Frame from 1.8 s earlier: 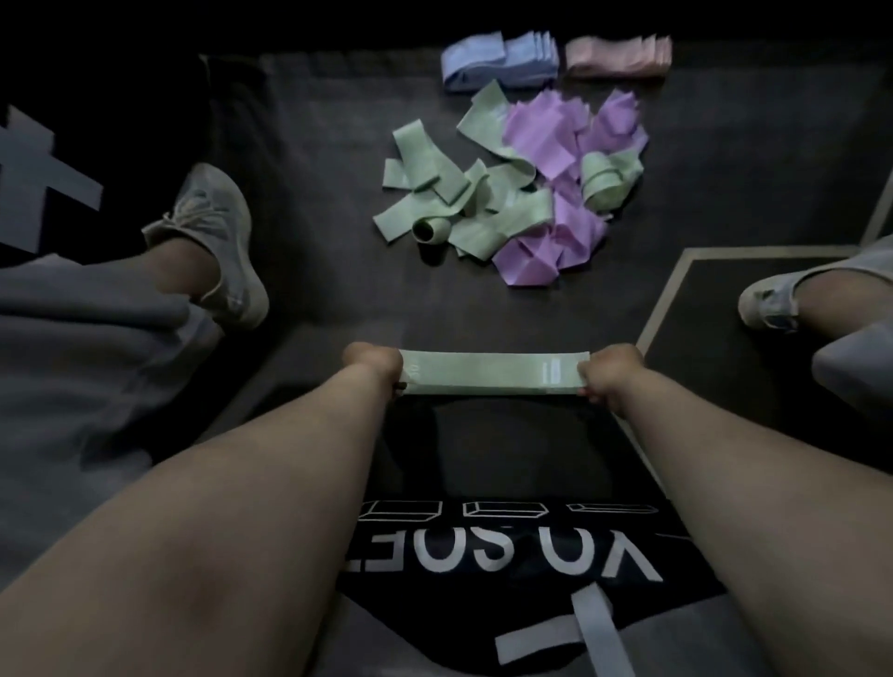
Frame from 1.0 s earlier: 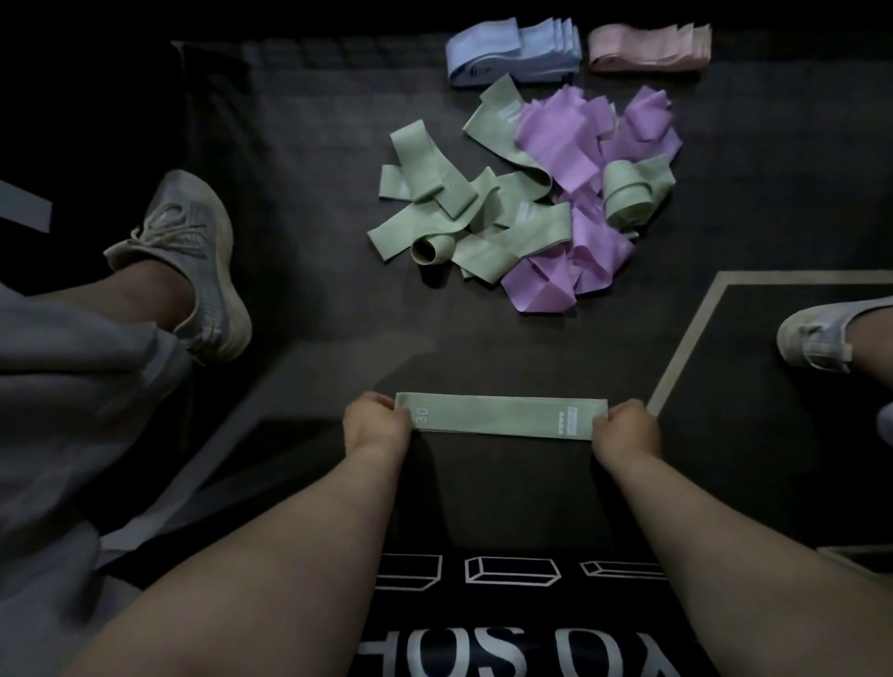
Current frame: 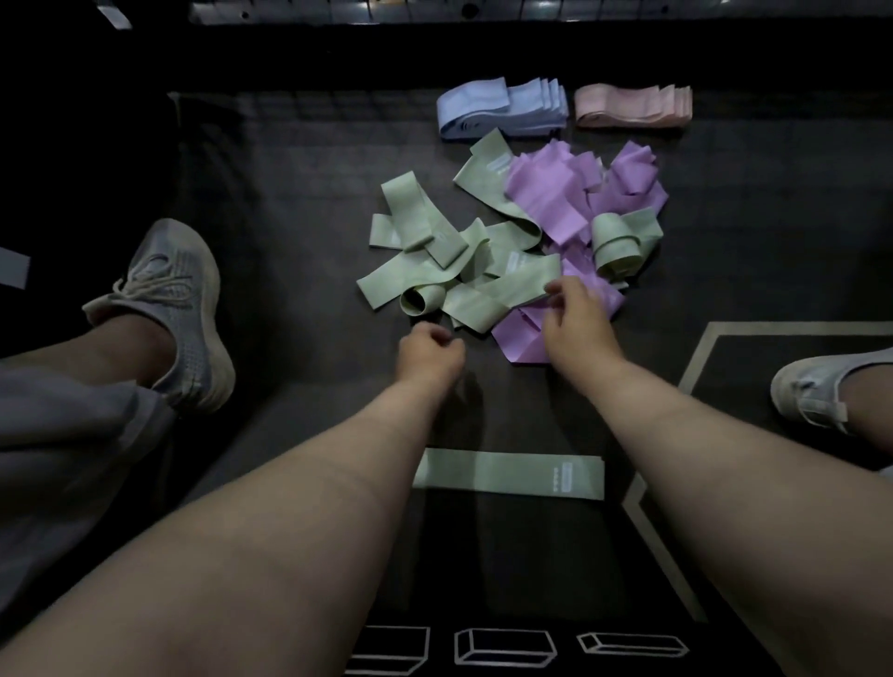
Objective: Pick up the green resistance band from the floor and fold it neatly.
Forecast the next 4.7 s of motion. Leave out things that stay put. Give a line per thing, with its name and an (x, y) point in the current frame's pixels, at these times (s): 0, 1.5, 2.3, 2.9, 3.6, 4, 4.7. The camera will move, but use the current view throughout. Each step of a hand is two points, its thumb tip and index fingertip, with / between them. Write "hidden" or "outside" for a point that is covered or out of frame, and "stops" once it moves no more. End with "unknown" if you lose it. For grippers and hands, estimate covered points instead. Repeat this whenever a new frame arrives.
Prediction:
green resistance band: (505, 290) (682, 100) hidden hidden (469, 433) (570, 599) (503, 429)
left hand: (458, 340)/(452, 337) (583, 345)/(539, 189) (408, 267)/(437, 273) unknown

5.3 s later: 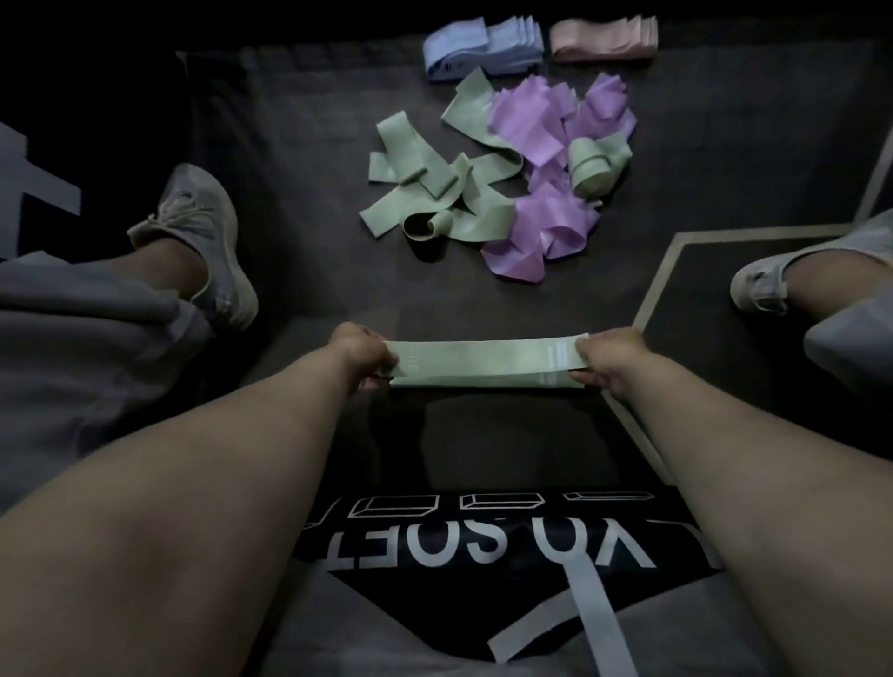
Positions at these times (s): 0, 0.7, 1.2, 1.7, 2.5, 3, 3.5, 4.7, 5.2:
green resistance band: (486, 381) hidden hidden (482, 337) hidden hidden hidden hidden hidden
green resistance band: (486, 357) (489, 370) (485, 368) (482, 317) stops
green resistance band: (477, 221) (477, 221) (477, 221) (477, 221) (477, 221) (470, 214) (470, 153) hidden hidden
left hand: (393, 365)/(390, 351) (403, 363)/(392, 359) (397, 360)/(387, 354) (392, 317)/(388, 304) (412, 316)/(393, 283) (456, 237)/(451, 226) (452, 199)/(435, 165) unknown
right hand: (575, 341)/(578, 339) (579, 365)/(590, 364) (573, 358)/(581, 358) (569, 316)/(566, 302) (549, 328)/(560, 295) (488, 238)/(488, 201) (482, 116)/(491, 133) unknown

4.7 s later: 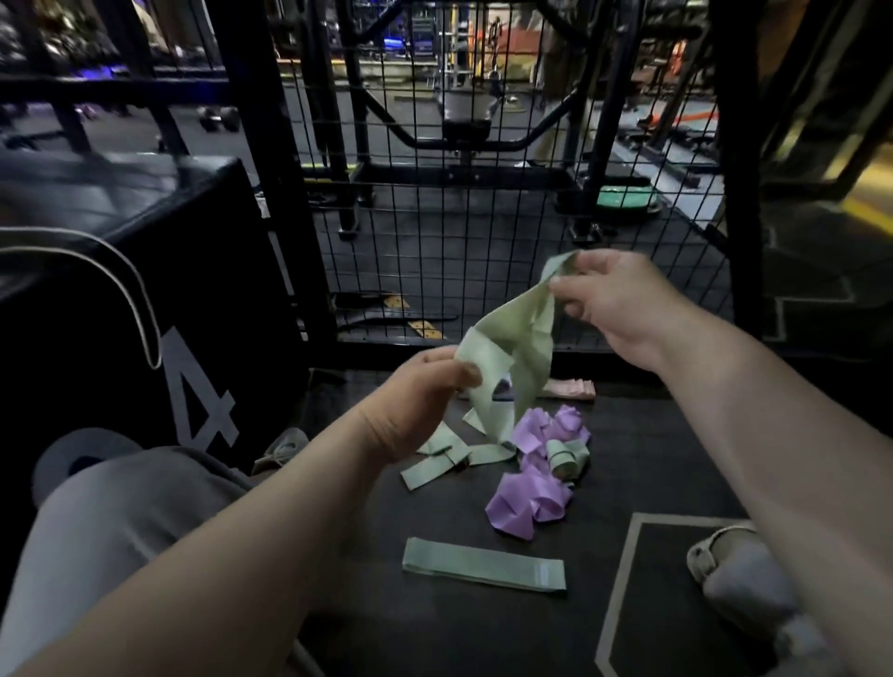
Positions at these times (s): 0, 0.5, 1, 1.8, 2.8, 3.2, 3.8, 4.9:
green resistance band: (512, 339) (453, 381) (488, 429) (525, 361) (492, 462) (492, 454) (497, 495) (486, 566)
left hand: (478, 384)/(499, 383) (462, 340)/(484, 350) (457, 299)/(501, 326) (466, 440)/(465, 431) (497, 397)/(496, 390) (496, 447)/(495, 457) (426, 497)/(420, 488) (417, 547)/(408, 538)
right hand: (547, 284)/(552, 270) (515, 328)/(465, 286) (493, 304)/(488, 303) (625, 257)/(628, 249) (498, 420)/(504, 420) (507, 382)/(511, 386) (561, 490)/(560, 493) (552, 574)/(567, 551)

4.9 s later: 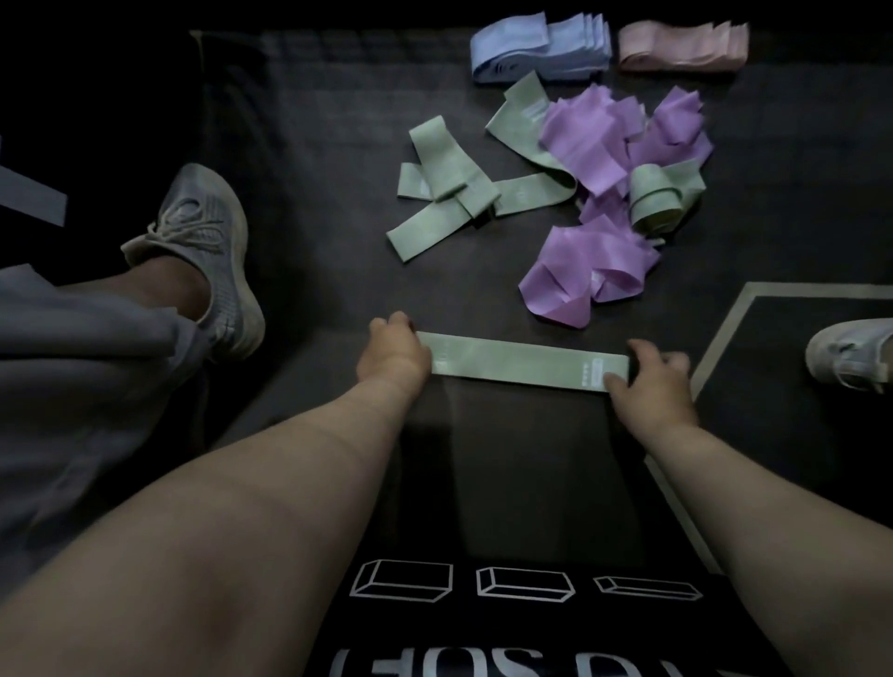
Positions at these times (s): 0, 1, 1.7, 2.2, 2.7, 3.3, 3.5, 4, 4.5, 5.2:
green resistance band: (449, 165) (449, 165) (449, 165) (451, 163) (425, 84) outside (617, 99) hidden hidden outside
left hand: (421, 342)/(409, 328) (413, 345)/(397, 343) (427, 304)/(408, 298) (493, 197)/(474, 184) (397, 40)/(405, 48) outside unknown
right hand: (609, 374)/(634, 341) (615, 353)/(608, 366) (614, 327)/(635, 313) (523, 266)/(523, 248) (535, 238)/(530, 226) outside unknown

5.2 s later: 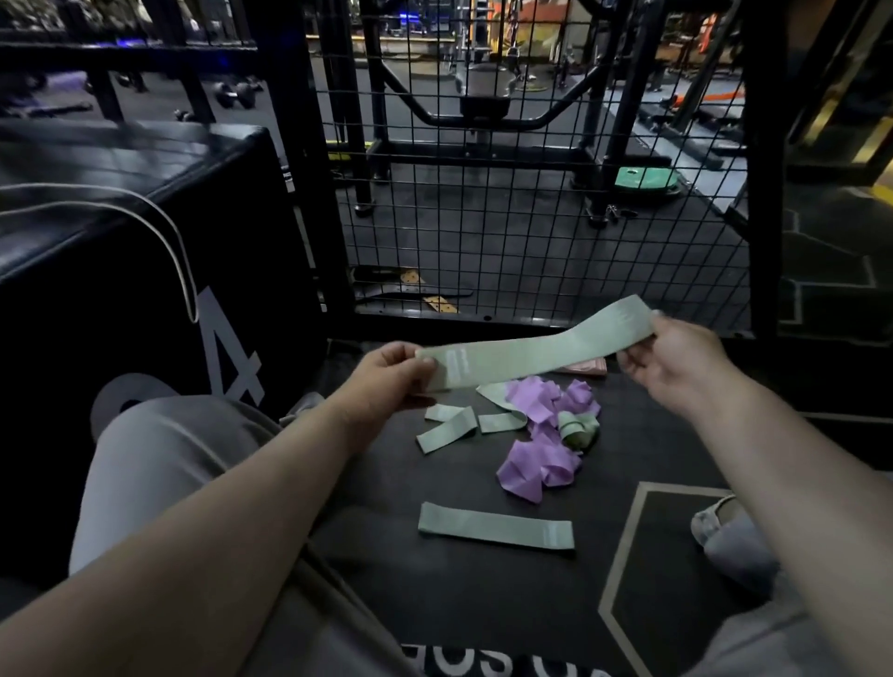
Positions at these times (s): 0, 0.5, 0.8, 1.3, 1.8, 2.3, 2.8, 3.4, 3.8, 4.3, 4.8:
green resistance band: (537, 353) (488, 429) (503, 431) (503, 436) (497, 488) (498, 522) (497, 525) stops
green resistance band: (453, 426) (453, 426) (453, 426) (453, 426) (453, 426) (453, 426) (453, 426) (453, 426) (453, 426) (457, 422) (468, 404)
left hand: (433, 366)/(428, 366) (509, 390)/(509, 381) (497, 376)/(499, 388) (485, 458)/(476, 459) (430, 478)/(435, 472) (432, 506)/(434, 499) (442, 523)/(446, 497) (429, 515)/(414, 516) (426, 484)/(413, 488) (435, 405)/(422, 408) (468, 389)/(472, 385)
right hand: (647, 314)/(636, 315) (514, 406)/(516, 379) (501, 373)/(504, 381) (551, 391)/(547, 390) (565, 495)/(557, 496) (560, 525)/(564, 517) (553, 558)/(548, 513) (561, 534)/(578, 540) (545, 497)/(558, 482) (472, 446)/(471, 439) (473, 409)/(482, 387)

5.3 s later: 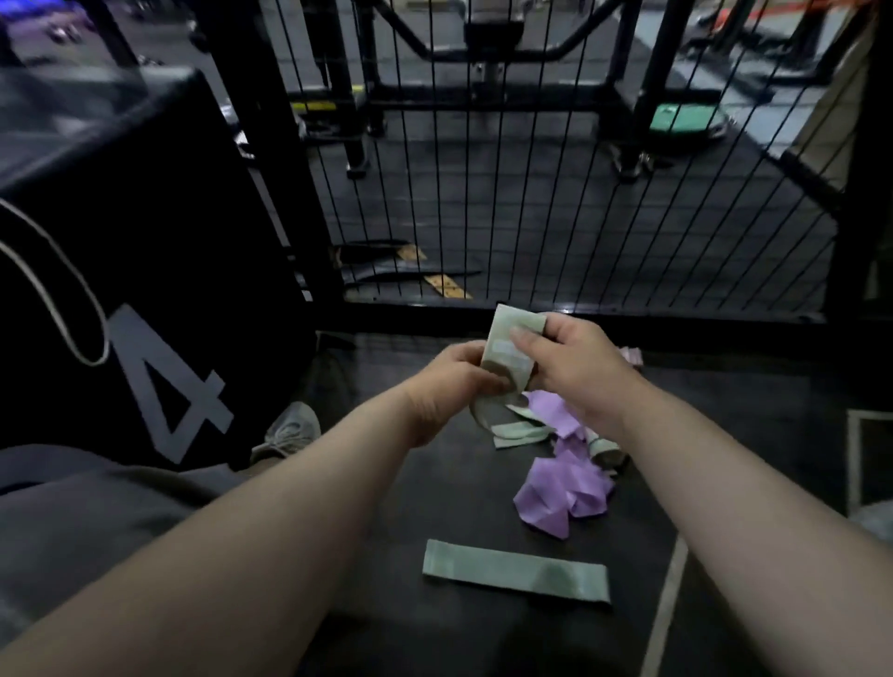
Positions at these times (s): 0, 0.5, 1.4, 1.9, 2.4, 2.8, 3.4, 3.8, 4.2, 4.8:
green resistance band: (495, 387) (542, 424) (543, 494) (521, 551) (517, 571) (517, 570) (516, 570) (516, 573) (521, 560) (517, 557)
left hand: (510, 396)/(525, 369) (577, 453)/(589, 435) (437, 466)/(439, 476) (430, 527)/(431, 524) (429, 547)/(432, 541) (461, 586)/(458, 535) (466, 576)/(450, 529) (432, 549)/(420, 547) (440, 536)/(431, 537) (438, 545)/(427, 542)
right hand: (514, 335)/(505, 337) (601, 280)/(591, 306) (639, 479)/(643, 490) (607, 544)/(610, 550) (598, 567)/(605, 566) (571, 619)/(571, 554) (564, 605)/(585, 550) (587, 579)/(602, 597) (589, 559)/(594, 566) (599, 564)/(609, 574)

